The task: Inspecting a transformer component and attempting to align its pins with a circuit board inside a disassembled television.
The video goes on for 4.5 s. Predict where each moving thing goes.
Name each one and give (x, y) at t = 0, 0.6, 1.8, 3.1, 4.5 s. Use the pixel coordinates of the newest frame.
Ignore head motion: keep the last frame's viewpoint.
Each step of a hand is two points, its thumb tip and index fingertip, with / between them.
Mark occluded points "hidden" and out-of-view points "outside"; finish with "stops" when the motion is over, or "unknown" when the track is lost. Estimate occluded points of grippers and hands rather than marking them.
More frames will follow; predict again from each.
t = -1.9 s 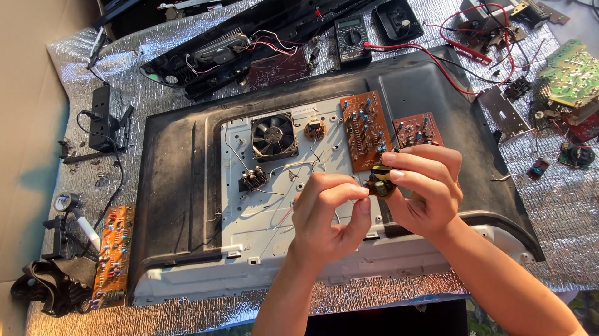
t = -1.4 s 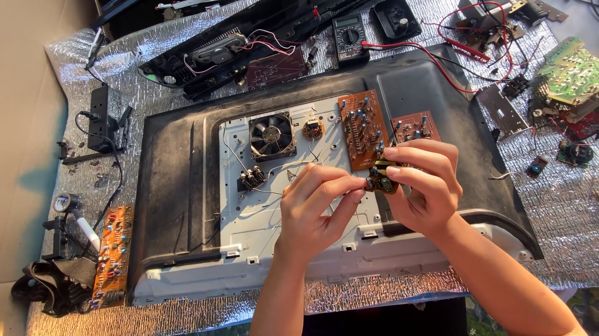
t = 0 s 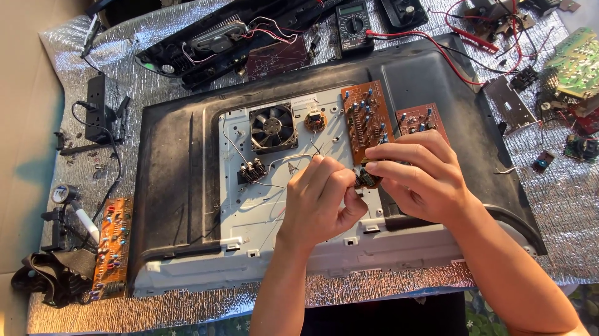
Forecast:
small circuit board with yellow transformer: (368, 175) (380, 164) (381, 174) (390, 171) (390, 146)
left hand: (350, 186)/(352, 186) (354, 171)/(363, 168) (361, 177)/(362, 183) (352, 202)/(348, 211) (376, 175)/(368, 157)
right hand: (382, 164)/(366, 168) (395, 156)/(381, 159) (400, 173)/(382, 167) (402, 165)/(396, 168) (402, 154)/(407, 143)

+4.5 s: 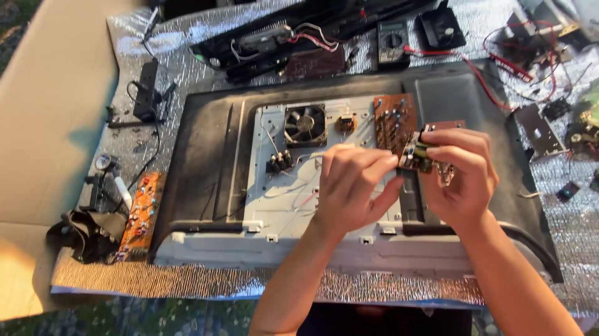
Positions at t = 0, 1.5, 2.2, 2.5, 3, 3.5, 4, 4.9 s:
small circuit board with yellow transformer: (416, 154) (406, 178) (400, 179) (397, 177) (401, 173) (403, 170) (411, 170) (454, 258)
left hand: (401, 178)/(395, 160) (391, 187)/(389, 185) (385, 187)/(388, 188) (383, 184)/(376, 182) (387, 181)/(381, 178) (391, 178)/(383, 177) (397, 180)/(397, 178) (428, 288)/(429, 282)
right hand: (427, 162)/(432, 153) (429, 171)/(410, 165) (428, 168)/(404, 171) (427, 167)/(404, 168) (430, 166)/(410, 163) (416, 166)/(402, 162) (427, 159)/(412, 161) (465, 241)/(466, 235)

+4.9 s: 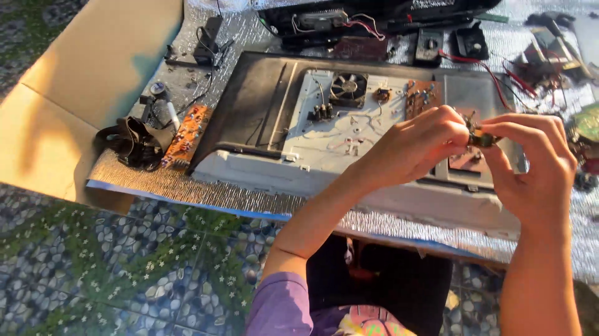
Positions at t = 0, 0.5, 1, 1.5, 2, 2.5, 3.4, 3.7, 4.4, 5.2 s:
small circuit board with yellow transformer: (480, 136) outside outside outside outside outside outside outside outside outside
left hand: (461, 148)/(462, 144) outside outside outside outside outside outside outside outside outside
right hand: (486, 135)/(489, 128) outside outside outside outside outside outside outside outside outside/(405, 331)

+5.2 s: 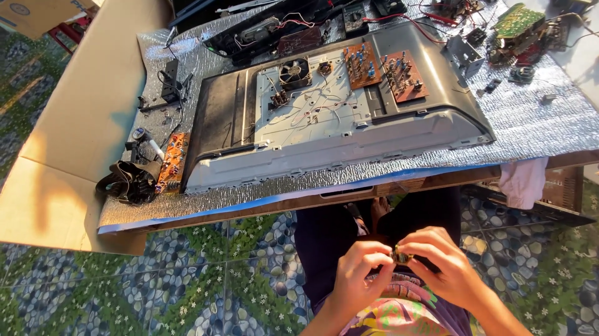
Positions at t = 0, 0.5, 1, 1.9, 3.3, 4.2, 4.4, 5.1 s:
small circuit board with yellow transformer: (402, 255) (381, 96) (358, 36) (362, 55) (365, 60) (362, 60) (362, 59) (364, 54)
left hand: (393, 262)/(388, 261) (369, 107)/(366, 100) (350, 46)/(343, 48) (356, 66)/(352, 60) (359, 72)/(356, 72) (357, 71)/(352, 72) (357, 71)/(352, 71) (362, 67)/(350, 61)
right hand: (407, 260)/(400, 249) (390, 92)/(381, 89) (366, 35)/(355, 33) (371, 56)/(361, 49) (374, 56)/(363, 53) (371, 53)/(360, 51) (371, 52)/(360, 51) (373, 51)/(367, 52)

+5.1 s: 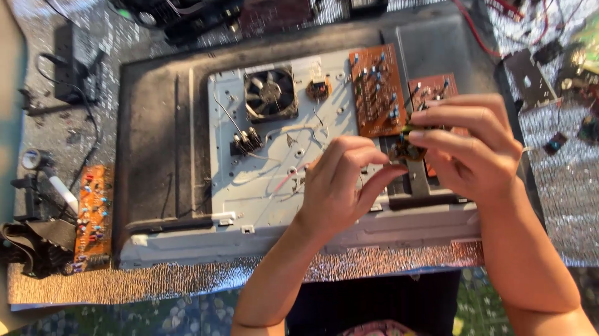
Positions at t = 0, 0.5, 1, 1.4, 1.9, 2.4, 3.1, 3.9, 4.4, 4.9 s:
small circuit board with yellow transformer: (408, 145) (407, 139) (396, 140) (393, 138) (394, 138) (397, 141) (402, 147) (430, 132) (418, 51) (390, 111)
left hand: (403, 174)/(381, 156) (388, 157)/(385, 148) (380, 156)/(377, 149) (377, 155)/(374, 149) (374, 152)/(371, 158) (381, 160)/(377, 160) (388, 166)/(382, 163) (386, 157)/(379, 157) (311, 102)/(282, 54) (369, 135)/(372, 100)
right hand: (424, 137)/(411, 136) (421, 138)/(409, 139) (410, 141)/(395, 147) (415, 135)/(398, 145) (417, 144)/(398, 139) (416, 145)/(400, 140) (416, 147)/(408, 150) (423, 137)/(426, 123) (420, 54)/(419, 35) (385, 110)/(388, 82)

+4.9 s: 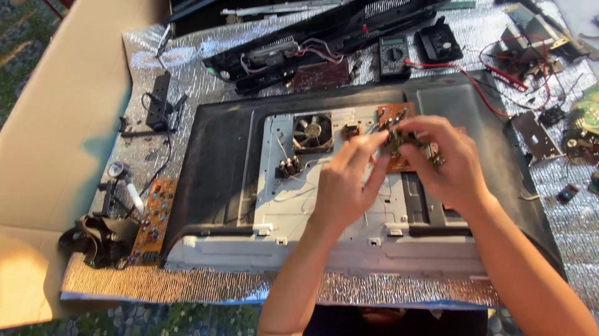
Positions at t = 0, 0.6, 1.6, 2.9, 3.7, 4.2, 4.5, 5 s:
small circuit board with yellow transformer: (404, 145) (411, 160) (412, 169) (417, 161) (406, 161) (406, 167) (424, 153) (420, 161)
left hand: (387, 159)/(389, 133) (413, 176)/(404, 160) (414, 181)/(405, 176) (408, 175)/(413, 176) (399, 173)/(399, 173) (369, 167)/(369, 171) (372, 182)/(367, 192) (410, 177)/(416, 172)
right hand: (401, 144)/(402, 124) (399, 179)/(410, 143) (404, 177)/(413, 162) (405, 172)/(417, 154) (405, 167)/(405, 153) (407, 178)/(404, 154) (412, 170)/(430, 140) (414, 171)/(425, 147)

